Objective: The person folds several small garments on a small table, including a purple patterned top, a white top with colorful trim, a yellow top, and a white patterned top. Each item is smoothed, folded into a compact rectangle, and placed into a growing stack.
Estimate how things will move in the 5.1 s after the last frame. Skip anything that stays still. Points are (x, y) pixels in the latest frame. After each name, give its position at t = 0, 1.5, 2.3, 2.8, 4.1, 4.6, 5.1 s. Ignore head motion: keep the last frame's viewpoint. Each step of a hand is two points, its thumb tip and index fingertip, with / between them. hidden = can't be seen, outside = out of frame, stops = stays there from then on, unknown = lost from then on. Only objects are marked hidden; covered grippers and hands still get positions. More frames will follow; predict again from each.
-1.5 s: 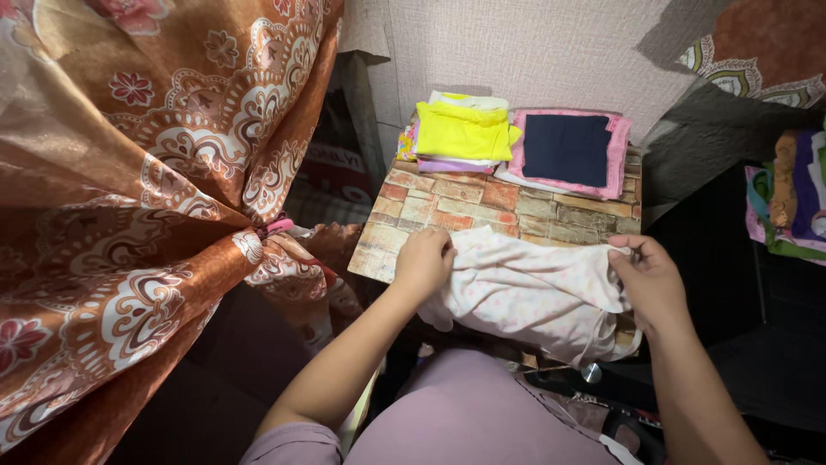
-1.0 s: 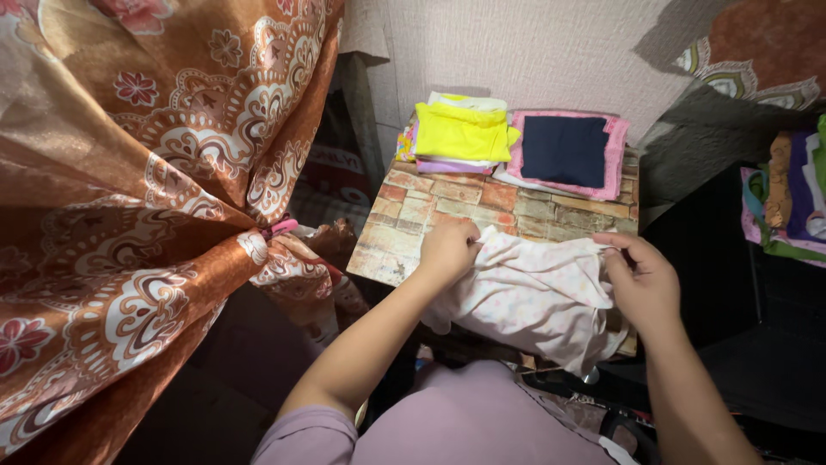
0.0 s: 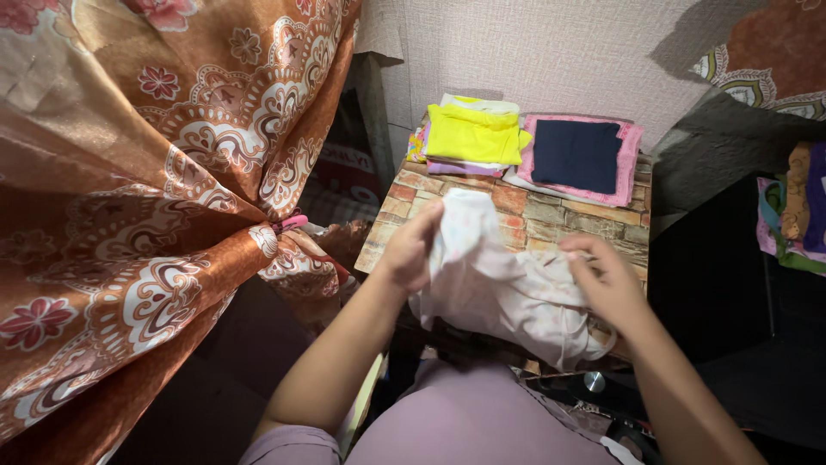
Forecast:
white patterned camisole top: (506, 287) (506, 290) (501, 292) (518, 305) (503, 272) (519, 271) (522, 285)
left hand: (443, 201)/(470, 200) (497, 249)/(514, 209) (509, 250)/(526, 207) (451, 220)/(454, 206) (439, 217)/(441, 190) (524, 271)/(519, 233) (534, 268)/(532, 233)
right hand: (565, 259)/(561, 248) (524, 294)/(526, 285) (513, 293)/(516, 274) (583, 294)/(579, 296) (555, 244)/(559, 229) (588, 261)/(600, 253) (610, 245)/(613, 229)

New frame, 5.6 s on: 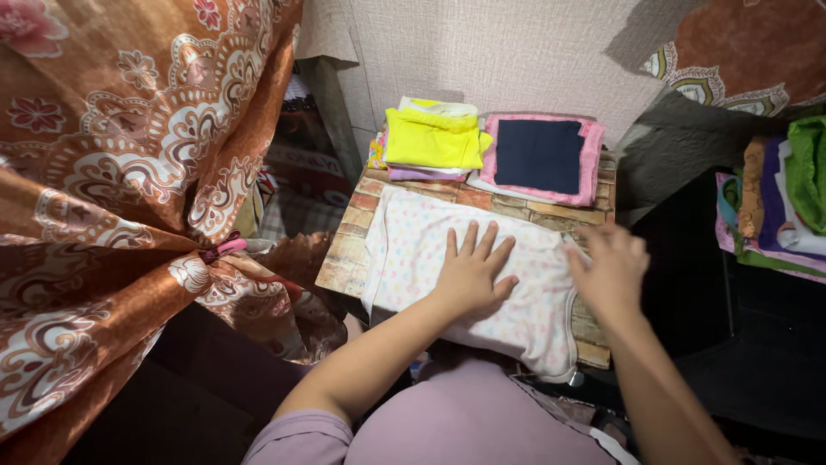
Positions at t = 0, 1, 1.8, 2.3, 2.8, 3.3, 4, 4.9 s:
white patterned camisole top: (497, 278) (492, 253) (486, 259) (482, 252) (478, 248) (473, 263) (487, 259) (488, 254)
left hand: (513, 280)/(510, 237) (392, 227)/(383, 221) (410, 222)/(414, 210) (440, 252)/(445, 225) (410, 313)/(420, 290) (378, 309)/(382, 286) (386, 269)/(394, 263) (414, 259)/(410, 252)
right hand: (569, 251)/(576, 235) (441, 270)/(440, 231) (465, 248)/(471, 219) (463, 264)/(470, 224) (457, 281)/(456, 244) (424, 336)/(402, 301) (440, 273)/(426, 273) (438, 265)/(437, 250)

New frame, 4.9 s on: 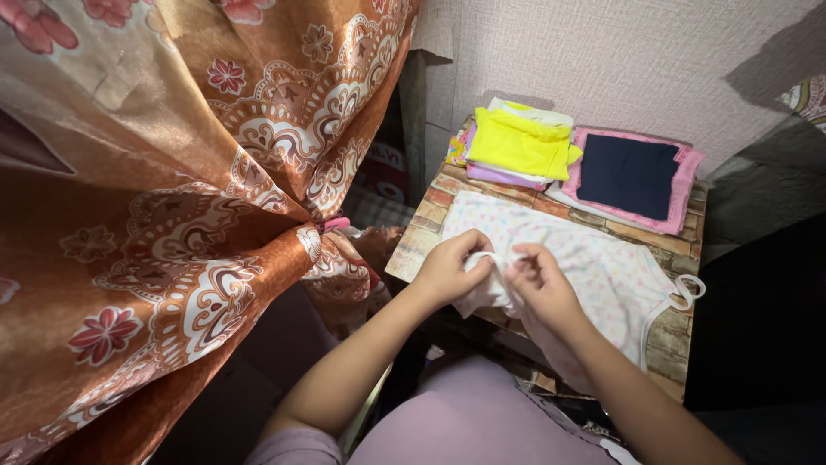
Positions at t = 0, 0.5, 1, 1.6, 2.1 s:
white patterned camisole top: (568, 269) (560, 267) (556, 264) (546, 263) (545, 260)
left hand: (491, 261)/(486, 253) (483, 257)/(487, 251) (470, 233)/(467, 230) (476, 220)/(466, 197) (472, 242)/(471, 217)
right hand: (512, 271)/(512, 256) (525, 269)/(517, 270) (551, 297)/(534, 294) (550, 245)/(545, 236) (545, 254)/(537, 220)

